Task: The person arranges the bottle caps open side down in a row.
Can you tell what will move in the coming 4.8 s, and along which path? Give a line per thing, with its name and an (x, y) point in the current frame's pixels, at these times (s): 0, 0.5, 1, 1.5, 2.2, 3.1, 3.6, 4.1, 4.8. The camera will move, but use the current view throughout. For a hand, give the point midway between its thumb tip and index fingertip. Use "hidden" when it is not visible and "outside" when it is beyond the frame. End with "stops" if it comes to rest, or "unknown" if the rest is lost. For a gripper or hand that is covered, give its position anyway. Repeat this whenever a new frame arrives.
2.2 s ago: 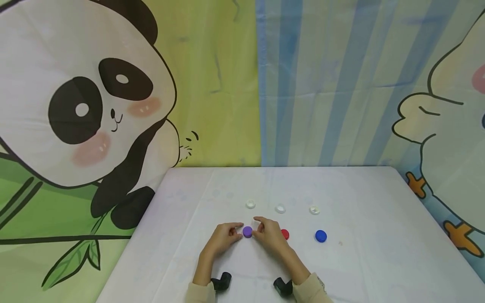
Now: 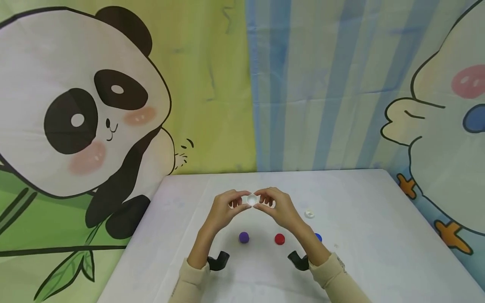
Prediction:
white bottle cap with blue logo: (252, 200) (261, 218) (266, 226) (271, 225) (271, 226) (272, 225) (274, 228) (273, 227) (264, 216)
left hand: (248, 202) (256, 222) (261, 229) (260, 223) (266, 229) (267, 227) (269, 231) (268, 231) (259, 219)
right hand: (253, 202) (263, 221) (269, 230) (274, 228) stops

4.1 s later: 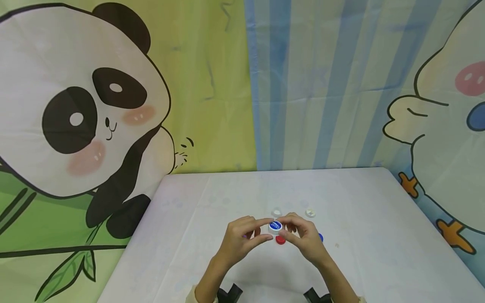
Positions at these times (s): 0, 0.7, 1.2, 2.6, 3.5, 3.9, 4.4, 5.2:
white bottle cap with blue logo: (275, 227) (265, 216) (251, 199) (251, 210) hidden hidden (251, 209) (251, 209)
left hand: (270, 231) (261, 219) (247, 201) (248, 211) (255, 206) (270, 210) (274, 212) (276, 208)

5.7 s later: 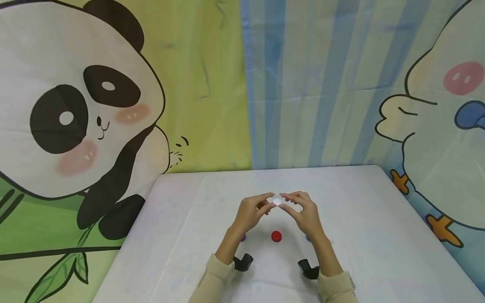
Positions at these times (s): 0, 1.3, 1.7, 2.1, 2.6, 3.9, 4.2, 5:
plain white bottle cap: (277, 200) (277, 215) (277, 215) (276, 216) (276, 214) (278, 218) (279, 217) (278, 213)
left hand: (273, 201) (271, 215) (272, 216) (272, 217) (270, 215) (273, 221) (273, 220) (274, 216)
right hand: (280, 202) (279, 218) (279, 219) (278, 219) (278, 218) (279, 221) (280, 219) (281, 216)

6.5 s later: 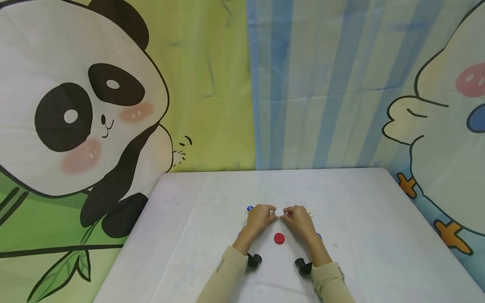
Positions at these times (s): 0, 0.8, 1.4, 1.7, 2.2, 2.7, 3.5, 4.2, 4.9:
white bottle cap with square code: (310, 213) (310, 213) (310, 213) (308, 213) (308, 213) (310, 204) (303, 211) (297, 217) (293, 218)
left hand: (275, 214) (280, 209) (304, 211) (305, 214) (304, 215) (305, 205) (298, 213) (290, 219) (287, 219)
right hand: (281, 216) (287, 215) (311, 210) (312, 215) (310, 214) (311, 207) (306, 215) (299, 221) (295, 222)

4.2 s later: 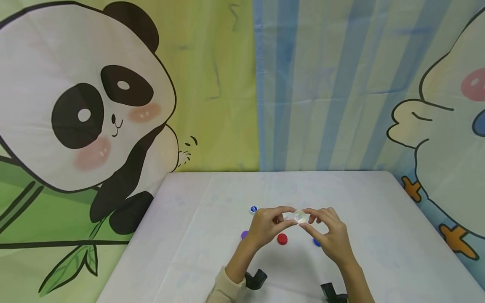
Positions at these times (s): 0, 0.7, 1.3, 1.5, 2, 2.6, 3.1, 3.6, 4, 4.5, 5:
white bottle cap with square code: (300, 216) (296, 218) (295, 219) (292, 218) (291, 218) (292, 225) (293, 223) (294, 220) (294, 219) (305, 209) (314, 207)
left hand: (294, 218) (290, 218) (289, 220) (286, 218) (286, 221) (287, 227) (287, 226) (288, 223) (290, 221) (301, 210) (311, 208)
right hand: (302, 220) (298, 221) (296, 223) (297, 222) (295, 225) (295, 226) (295, 226) (295, 223) (297, 222) (308, 212) (316, 209)

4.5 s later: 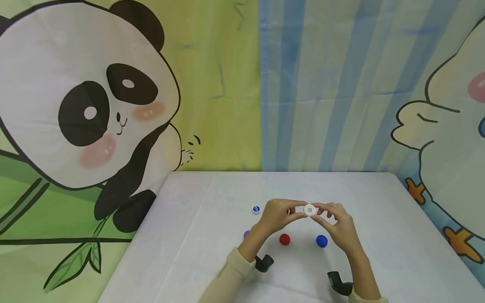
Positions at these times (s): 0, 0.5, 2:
white bottle cap with square code: (309, 210) (318, 208) (318, 219)
left hand: (305, 211) (314, 209) (315, 221)
right hand: (312, 213) (320, 210) (319, 221)

